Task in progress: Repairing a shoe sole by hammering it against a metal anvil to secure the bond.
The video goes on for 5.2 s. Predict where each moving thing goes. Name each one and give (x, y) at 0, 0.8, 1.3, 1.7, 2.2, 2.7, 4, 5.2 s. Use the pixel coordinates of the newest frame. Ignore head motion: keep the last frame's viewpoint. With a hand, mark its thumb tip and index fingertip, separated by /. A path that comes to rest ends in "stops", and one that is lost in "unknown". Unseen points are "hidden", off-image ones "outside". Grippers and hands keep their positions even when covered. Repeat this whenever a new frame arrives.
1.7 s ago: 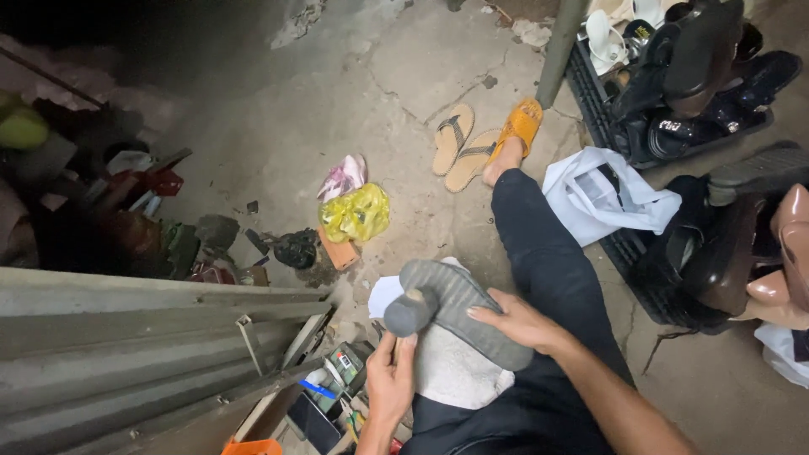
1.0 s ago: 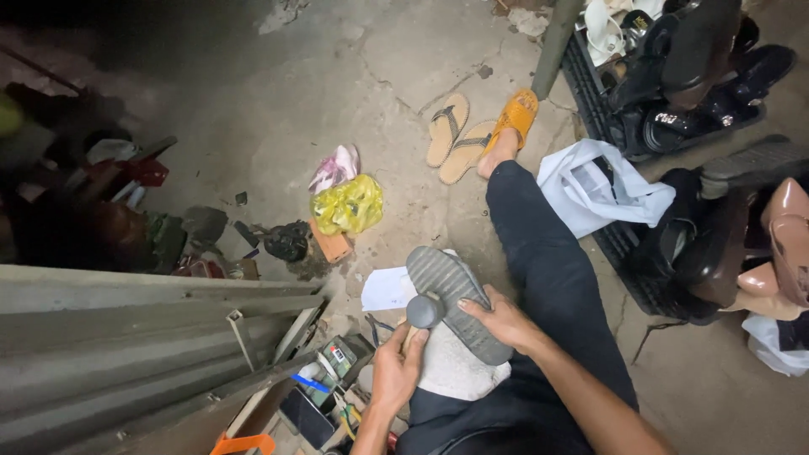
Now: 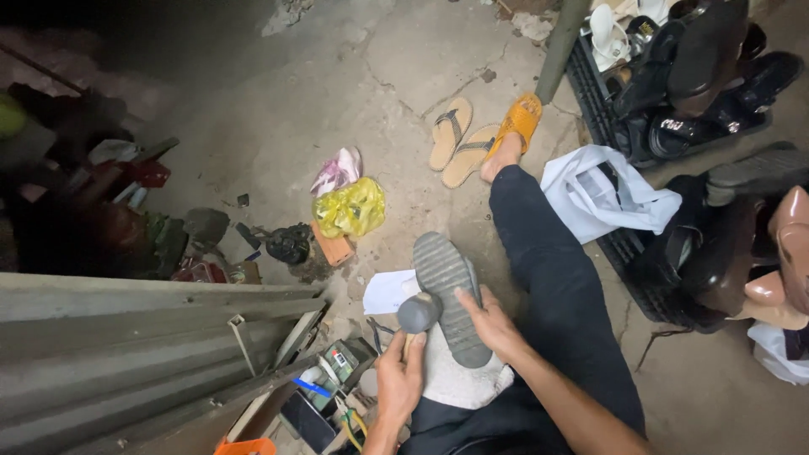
rubber mallet with wooden handle: (417, 316) (411, 328) (440, 340) (426, 334) (435, 334) stops
left hand: (420, 337)/(422, 328) (419, 352)/(420, 368) (439, 360)/(432, 381) (422, 354)/(425, 366) (435, 352)/(434, 363) (442, 355)/(436, 336) (441, 353)/(442, 342) (440, 353)/(442, 356)
right hand: (460, 293)/(474, 287) (469, 289)/(485, 291) (471, 291)/(483, 294) (464, 279)/(470, 286) (464, 280)/(479, 283) (462, 279)/(485, 283) (452, 271)/(478, 256) (453, 270)/(468, 258)

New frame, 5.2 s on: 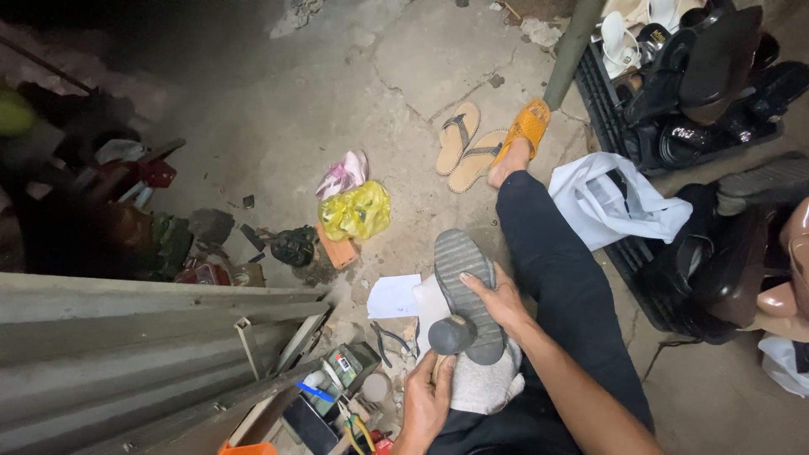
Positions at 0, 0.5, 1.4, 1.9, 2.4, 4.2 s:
rubber mallet with wooden handle: (450, 337) (449, 338) (449, 337) (447, 337) (446, 336) (432, 332)
left hand: (450, 359)/(451, 362) (450, 359)/(452, 355) (449, 358)/(452, 356) (448, 357)/(451, 350) (447, 357)/(448, 350) (428, 354)/(429, 360)

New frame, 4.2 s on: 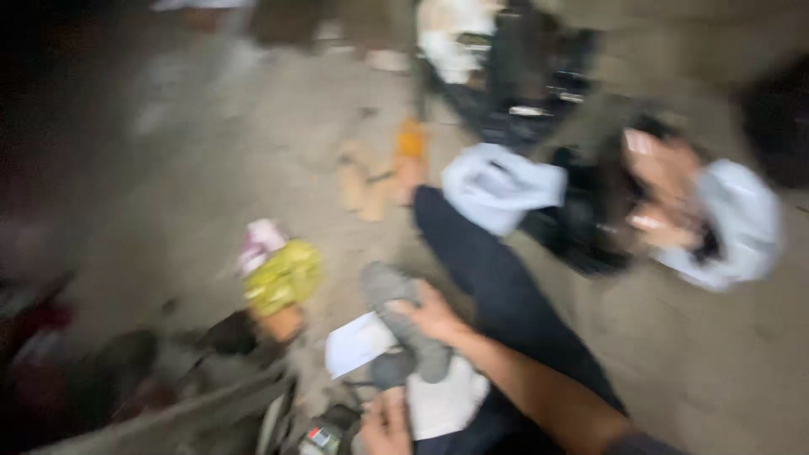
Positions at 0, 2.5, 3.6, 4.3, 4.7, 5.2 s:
left hand: (394, 396)/(399, 400) (400, 389)/(409, 389) (404, 391)/(406, 394) (395, 396)/(403, 404) (401, 398)/(406, 392) (395, 391)/(401, 382)
right hand: (391, 304)/(399, 291) (400, 310)/(415, 290) (398, 320)/(413, 271) (403, 320)/(412, 298) stops

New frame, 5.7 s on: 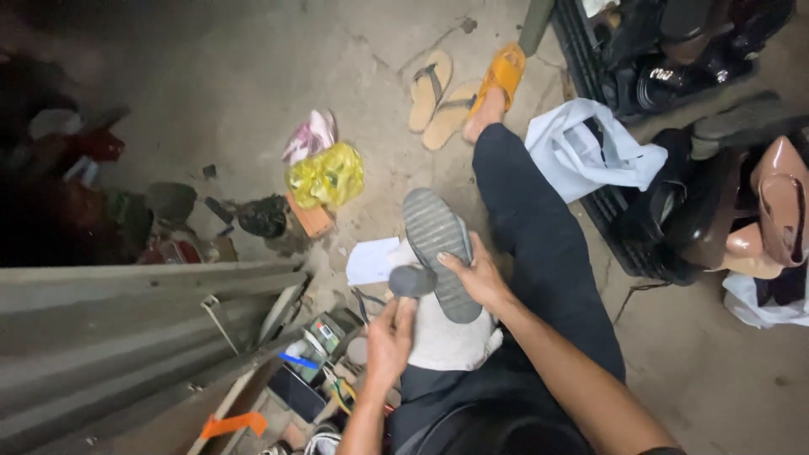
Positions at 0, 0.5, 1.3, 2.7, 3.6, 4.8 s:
rubber mallet with wooden handle: (410, 284) (407, 282) (406, 289) (442, 292) (444, 295) (419, 287)
dark shoe with gray ribbed sole: (442, 253) (436, 259) (449, 281) (468, 287) (466, 288) (474, 293)
left hand: (408, 305)/(410, 308) (401, 303)/(407, 314) (404, 311)/(406, 322) (402, 383)/(413, 394) unknown
right hand: (443, 256)/(456, 239) (437, 261)/(446, 246) (441, 269)/(457, 245) (465, 276)/(480, 255) stops

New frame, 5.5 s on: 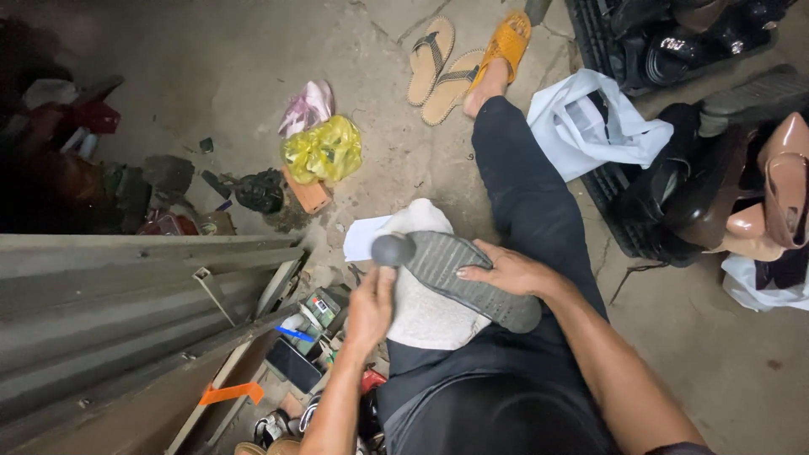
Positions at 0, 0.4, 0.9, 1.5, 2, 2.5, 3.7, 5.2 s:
rubber mallet with wooden handle: (391, 253) (385, 249) (373, 230) (362, 241) (351, 260) (375, 254) (398, 256) (470, 296)
dark shoe with gray ribbed sole: (470, 279) (464, 271) (453, 270) (453, 274) (459, 281) (435, 250) (438, 202) (460, 223)
left hand: (391, 271)/(387, 266) (384, 266)/(387, 261) (379, 261)/(381, 251) (360, 262)/(368, 260) (361, 282)/(368, 300) (374, 274)/(377, 265) (397, 281)/(385, 263) (303, 362)/(276, 376)
right hand: (459, 269)/(477, 242) (452, 270)/(468, 235) (434, 267)/(452, 232) (443, 268)/(461, 236) (451, 270)/(474, 240) (426, 234)/(457, 215) (435, 197)/(451, 191) (464, 218)/(478, 209)

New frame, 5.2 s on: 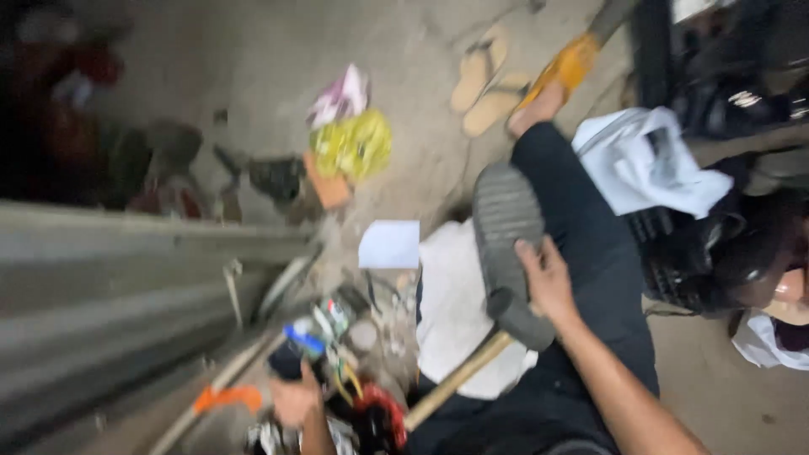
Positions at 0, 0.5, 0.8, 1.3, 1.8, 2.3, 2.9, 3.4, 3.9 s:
rubber mallet with wooden handle: (513, 325) (514, 325) (512, 320) (525, 324) (524, 326) (513, 324) (441, 292) (472, 310) (425, 316)
dark shoe with gray ribbed sole: (511, 246) (510, 248) (507, 244) (524, 243) (527, 229) (521, 223) (498, 224) (497, 228) (499, 235)
right hand: (519, 243)/(529, 234) (513, 232)/(537, 233) (512, 231)/(532, 230) (531, 239)/(536, 244) (523, 234)/(541, 224) (525, 227)/(555, 221) (493, 223)/(512, 215) (493, 235)/(529, 218) (517, 198)/(509, 194)

